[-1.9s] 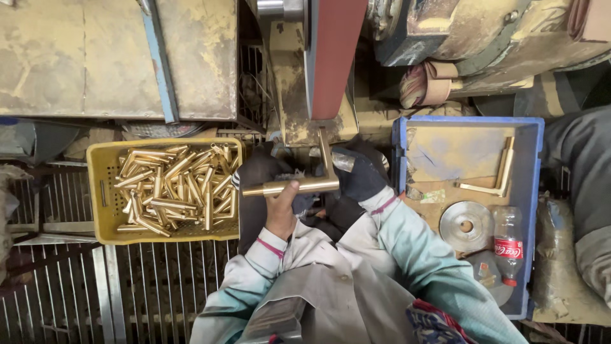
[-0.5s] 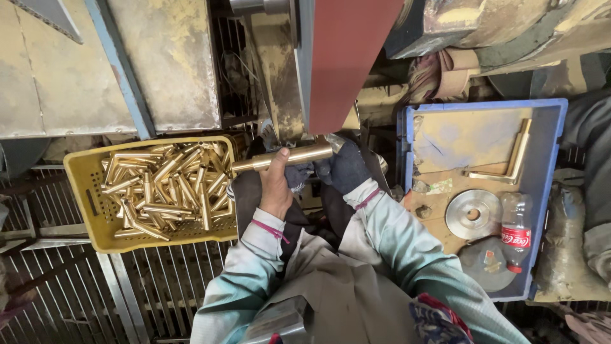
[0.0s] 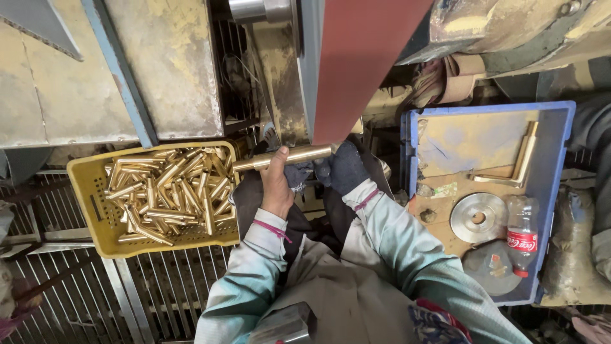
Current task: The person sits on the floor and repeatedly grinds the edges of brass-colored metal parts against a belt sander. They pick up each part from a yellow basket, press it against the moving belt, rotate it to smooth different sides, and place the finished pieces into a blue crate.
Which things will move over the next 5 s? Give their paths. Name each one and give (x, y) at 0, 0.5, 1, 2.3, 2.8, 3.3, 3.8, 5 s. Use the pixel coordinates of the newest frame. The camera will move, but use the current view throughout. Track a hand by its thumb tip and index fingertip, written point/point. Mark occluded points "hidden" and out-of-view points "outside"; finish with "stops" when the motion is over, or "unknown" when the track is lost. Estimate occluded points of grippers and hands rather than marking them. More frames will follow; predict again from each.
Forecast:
L-shaped brass handle: (301, 154) (301, 146) (315, 219) (327, 337) (324, 278) (308, 190) (306, 174) (323, 243)
dark blue rag: (298, 174) (298, 164) (305, 226) (299, 343) (301, 285) (300, 210) (303, 195) (315, 255)
left hand: (284, 149)/(287, 147) (282, 136)/(284, 135) (302, 225)/(304, 212) outside/(319, 329) (315, 302)/(316, 275) (294, 190)/(299, 186) (291, 172)/(293, 164) (319, 253)/(314, 239)
right hand: (333, 138)/(320, 147) (333, 125)/(321, 136) (338, 219)/(336, 189) (353, 291)/(351, 260) (347, 249)/(341, 218) (337, 192)/(330, 168) (333, 173)/(332, 153) (367, 233)/(335, 225)

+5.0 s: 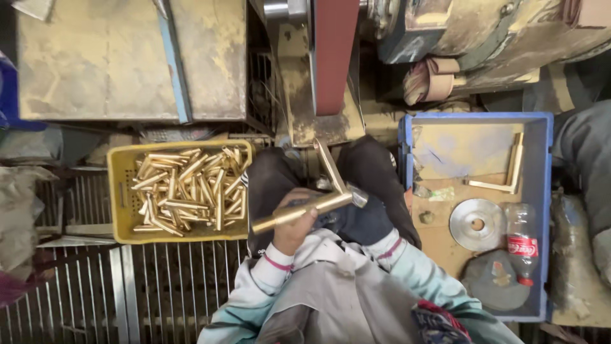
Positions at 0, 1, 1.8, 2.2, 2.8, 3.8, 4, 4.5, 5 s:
L-shaped brass handle: (320, 202) (361, 181) (345, 173) (331, 184) (333, 146) (330, 136) (329, 135) (333, 132) (340, 139)
dark blue rag: (313, 212) (315, 240) (273, 200) (282, 200) (306, 171) (301, 155) (298, 151) (296, 146) (301, 144)
left hand: (316, 210)/(313, 200) (318, 243)/(324, 223) (283, 207)/(281, 192) (304, 207)/(293, 181) (323, 171)/(310, 151) (316, 153)/(305, 139) (308, 148)/(302, 141) (284, 132)/(291, 135) (285, 123)/(295, 126)
right hand: (356, 191)/(330, 188) (356, 184)/(334, 185) (357, 177)/(347, 170) (343, 195)/(337, 172) (331, 155)/(327, 141) (327, 145)/(325, 131) (326, 147)/(325, 131) (327, 147)/(328, 125) (326, 146)/(333, 134)

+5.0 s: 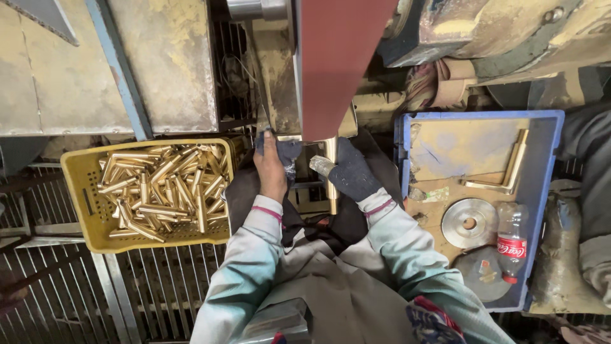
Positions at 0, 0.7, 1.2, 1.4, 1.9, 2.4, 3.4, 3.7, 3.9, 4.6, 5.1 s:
L-shaped brass handle: (330, 150) (332, 148) (321, 220) (326, 230) (317, 219) (320, 154) (331, 141) (327, 132) (321, 135) (334, 230) (337, 211)
dark blue rag: (284, 153) (300, 151) (261, 234) (247, 213) (266, 228) (274, 167) (278, 146) (278, 140) (276, 146) (241, 207) (289, 204)
left hand: (265, 131)/(277, 130) (285, 122)/(299, 125) (253, 243)/(261, 207) (261, 212)/(237, 199) (288, 243)/(274, 208) (287, 168)/(282, 154) (287, 138)/(289, 139) (286, 130)/(289, 131) (286, 142)/(276, 123) (251, 210)/(230, 192) (305, 217)/(300, 190)
right hand: (314, 163)/(321, 146) (318, 175)/(330, 151) (338, 224)/(340, 186) (342, 229)/(349, 196) (334, 228)/(336, 201) (327, 174)/(328, 157) (321, 156)/(318, 145) (319, 151)/(320, 139) (320, 154)/(321, 133) (342, 232)/(356, 210) (347, 224)/(359, 203)

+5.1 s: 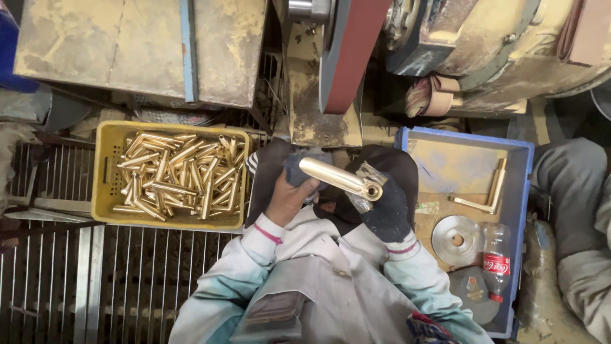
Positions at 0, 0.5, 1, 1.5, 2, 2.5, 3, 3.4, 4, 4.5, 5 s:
L-shaped brass handle: (342, 179) (359, 151) (359, 139) (347, 139) (336, 135) (356, 139) (344, 134) (357, 135) (345, 134) (331, 132) (360, 134)
dark blue rag: (302, 169) (326, 146) (326, 140) (313, 139) (301, 136) (322, 138) (310, 134) (322, 137) (313, 139) (295, 136) (324, 138)
left hand: (314, 181)/(312, 161) (332, 148)/(338, 147) (332, 135)/(336, 136) (318, 134)/(324, 139) (308, 128)/(311, 131) (327, 131)/(332, 136) (317, 127)/(321, 130) (329, 129)/(333, 132) (321, 126)/(318, 123) (302, 127)/(301, 129) (331, 127)/(335, 128)
right hand: (350, 192)/(363, 170) (360, 172)/(374, 148) (357, 155)/(367, 140) (345, 148)/(354, 136) (333, 146)/(341, 136) (352, 148)/(362, 135) (339, 143)/(346, 135) (351, 143)/(361, 130) (342, 143)/(350, 143) (326, 137)/(334, 131) (353, 143)/(359, 135)

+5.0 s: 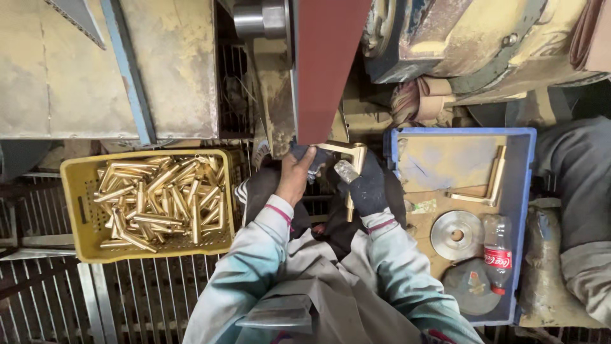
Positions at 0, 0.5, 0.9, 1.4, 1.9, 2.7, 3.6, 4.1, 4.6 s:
L-shaped brass handle: (347, 150) (319, 147) (347, 148) (322, 146) (338, 147) (340, 145) (348, 240) (366, 263) (364, 279)
dark blue rag: (308, 157) (281, 154) (308, 153) (284, 153) (298, 152) (301, 152) (292, 255) (314, 293) (319, 317)
left hand: (314, 144)/(319, 143) (288, 144)/(293, 144) (316, 142)/(319, 140) (293, 141)/(298, 143) (306, 142)/(312, 143) (309, 139)/(316, 142) (314, 273)/(309, 236) (332, 316)/(324, 267) (339, 341)/(336, 293)
right hand: (340, 166)/(345, 154) (313, 161)/(319, 155) (339, 164)/(345, 156) (314, 159)/(320, 155) (329, 162)/(333, 154) (333, 161)/(338, 153) (359, 234)/(372, 201) (373, 242)/(388, 209) (381, 238)/(370, 207)

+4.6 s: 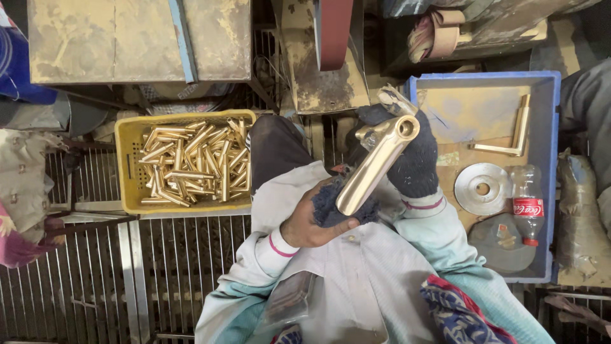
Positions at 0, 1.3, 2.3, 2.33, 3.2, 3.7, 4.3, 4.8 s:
L-shaped brass handle: (378, 164) (372, 151) (367, 89) (367, 89) (364, 146) (349, 150) (309, 124) (217, 138)
dark blue rag: (336, 204) (321, 181) (331, 94) (331, 94) (311, 134) (296, 144) (318, 166) (256, 161)
left hand: (355, 226)/(352, 182) (340, 195)/(334, 164) (339, 88)/(343, 90) (339, 87)/(343, 89) (327, 149)/(329, 127) (313, 161)/(312, 131) (335, 179)/(323, 155) (252, 155)/(254, 152)
right hand: (394, 119)/(384, 98) (397, 120)/(390, 98) (365, 101)/(376, 89) (365, 100)/(375, 90) (373, 162)/(388, 134) (356, 165)/(369, 135) (285, 146)/(283, 124) (287, 154)/(280, 140)

